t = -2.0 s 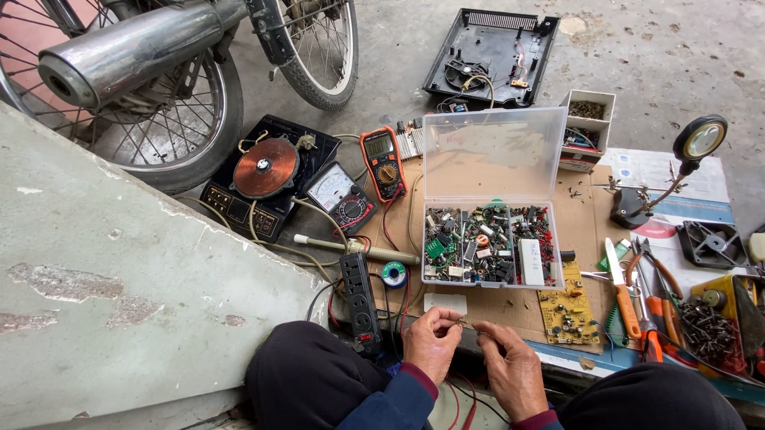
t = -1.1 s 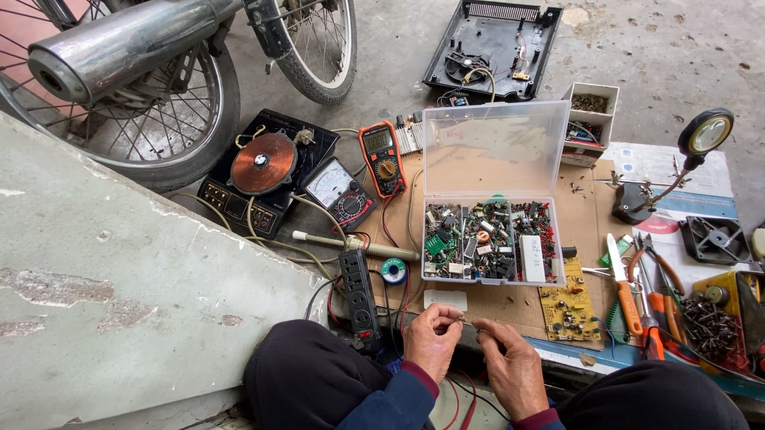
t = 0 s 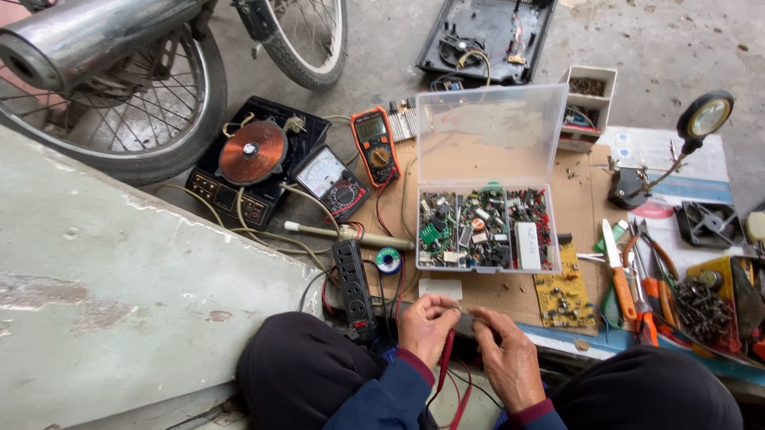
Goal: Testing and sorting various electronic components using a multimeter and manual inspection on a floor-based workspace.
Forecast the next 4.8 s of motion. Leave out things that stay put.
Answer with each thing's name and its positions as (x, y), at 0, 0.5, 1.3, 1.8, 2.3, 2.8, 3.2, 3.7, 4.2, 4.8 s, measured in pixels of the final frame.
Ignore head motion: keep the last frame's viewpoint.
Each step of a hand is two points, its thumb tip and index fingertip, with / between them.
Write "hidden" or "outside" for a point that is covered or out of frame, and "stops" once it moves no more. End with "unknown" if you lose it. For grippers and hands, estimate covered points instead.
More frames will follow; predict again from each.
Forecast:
red multimeter probe: (447, 350) (464, 324) (436, 330) (450, 318) (450, 320) (458, 316) (455, 318) stops
small white rectangular component: (482, 214) (482, 214) (482, 214) (482, 214) (482, 214) (481, 192) stops
left hand: (455, 314)/(454, 304) (459, 260)/(454, 252) (449, 197)/(451, 196) (466, 218)/(467, 206) (461, 212)/(458, 210) (474, 195)/(470, 193) (457, 230)/(457, 220) (461, 228)/(450, 225) (461, 215)/(453, 217) (472, 229)/(457, 229)
right hand: (479, 328)/(474, 313) (458, 331)/(448, 324) (432, 336)/(426, 332) (443, 320)/(438, 316) (444, 322)/(439, 317) (451, 317)/(443, 314) (449, 320)/(441, 317) stops

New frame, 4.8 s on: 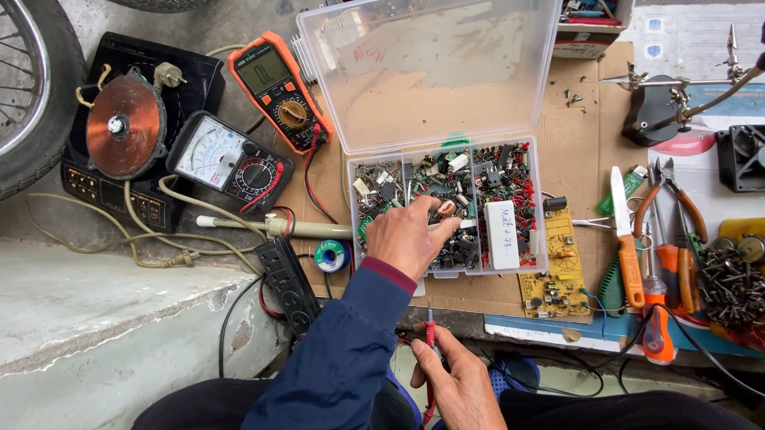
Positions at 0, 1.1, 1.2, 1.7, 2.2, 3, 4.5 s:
red multimeter probe: (430, 338) (430, 340) (429, 340) (426, 340) (428, 339) (429, 338) (496, 318)
small copper-wound ring inductor: (447, 208) (464, 165) stops
left hand: (452, 214)/(433, 211) (423, 208)/(422, 204) (422, 220)/(418, 207) (429, 233)/(418, 222) (429, 212)/(435, 193) (434, 215)/(433, 202) (423, 278)/(426, 278)
right hand: (420, 346)/(413, 337) (420, 347)/(412, 341) (419, 347)/(413, 340) (417, 349)/(412, 337) (419, 348)/(411, 341) (419, 346)/(412, 344) (483, 318)/(465, 299)

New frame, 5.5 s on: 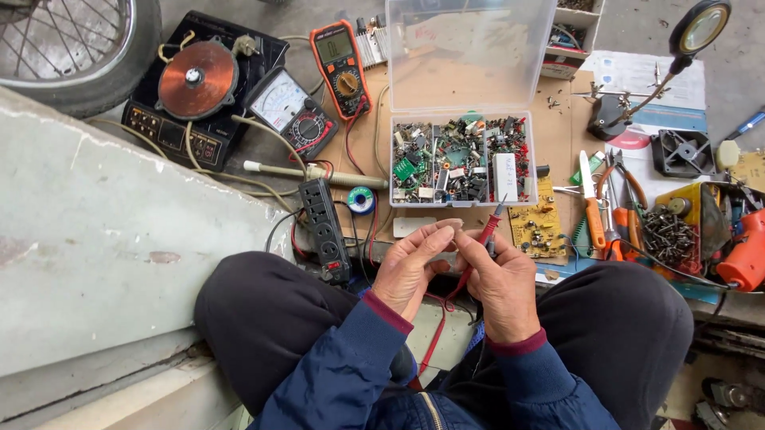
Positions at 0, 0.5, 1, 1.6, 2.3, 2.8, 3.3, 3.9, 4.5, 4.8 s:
red multimeter probe: (484, 236) (440, 269) (432, 267) (432, 277) (433, 282) (428, 291) (427, 272) hidden hidden hidden
black multimeter probe: (490, 247) (451, 278) (446, 280) (448, 266) (451, 250) (454, 252) (451, 253) (443, 262) stops
small resistor with wire leads: (458, 231) (426, 231) (423, 228) (416, 228) (435, 241) (440, 244) (438, 247) (431, 259) stops
left hand: (450, 234)/(454, 225) (417, 229)/(417, 224) (417, 228)/(415, 222) (423, 239)/(410, 217) (436, 250)/(424, 228) (438, 257)/(431, 231) (432, 260)/(430, 235) (423, 270)/(429, 245) stops
right hand: (463, 238)/(460, 241) (432, 275)/(423, 263) (429, 278)/(420, 263) (433, 268)/(436, 256) (451, 255)/(444, 239) (450, 254)/(444, 239) (448, 257)/(442, 243) (453, 278)/(448, 268) stops

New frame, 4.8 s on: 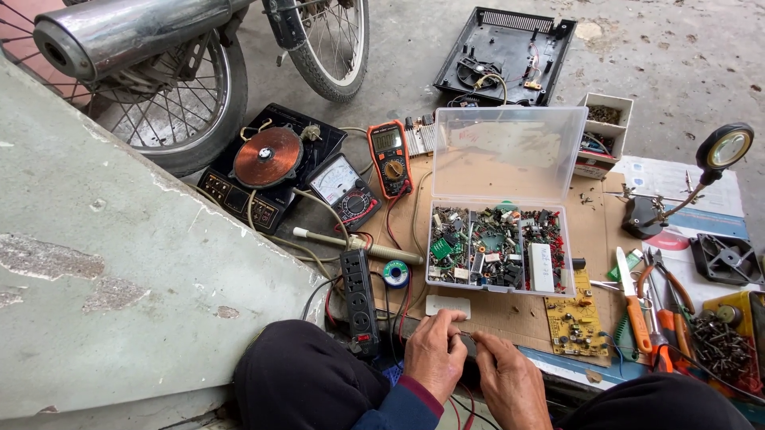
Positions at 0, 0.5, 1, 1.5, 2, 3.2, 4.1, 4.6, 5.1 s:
red multimeter probe: hidden hidden (454, 346) (458, 351) (477, 349) (516, 313) (521, 338) hidden hidden
black multimeter probe: (472, 336) (472, 338) (478, 333) (467, 359) (485, 355) (523, 334) hidden hidden hidden
small resistor with wire leads: (461, 332) (462, 334) (467, 330) (449, 310) (459, 301) hidden hidden hidden hidden
left hand: (451, 342)/(461, 318) (451, 343)/(461, 318) (458, 340)/(462, 322) (452, 319)/(450, 305) (453, 304)/(455, 295) (473, 316)/(484, 299) (395, 181)/(394, 194) (389, 180)/(392, 186) (391, 178)/(395, 187)
right hand: (483, 354)/(477, 343) (483, 355)/(477, 344) (485, 346)/(478, 331) (454, 361)/(448, 353) (472, 353)/(461, 348) (501, 327)/(501, 326) (503, 347)/(510, 351) unknown

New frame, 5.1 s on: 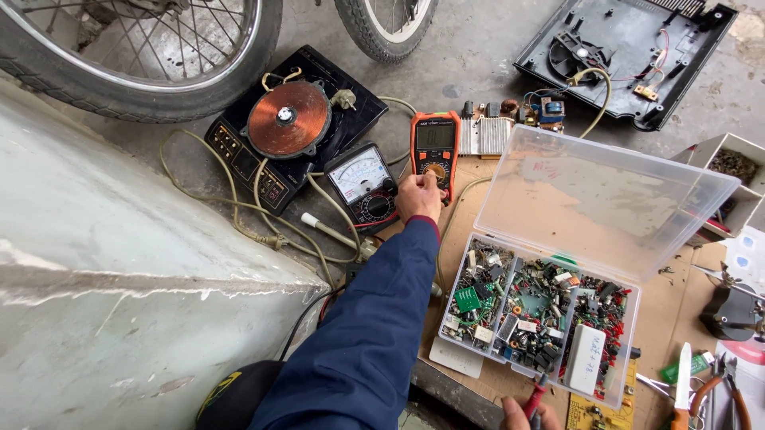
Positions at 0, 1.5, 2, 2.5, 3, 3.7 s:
red multimeter probe: hidden outside outside outside (449, 428) outside
small resistor with wire leads: hidden hidden (469, 382) (470, 373) (462, 378) (454, 382)
orange digital multimeter's rotary dial: (435, 173) (426, 209) stops
left hand: (431, 174)/(433, 184) (471, 405)/(467, 386) (467, 393)/(465, 377) (467, 391)/(468, 378) (464, 390)/(458, 376) (452, 394)/(451, 384)

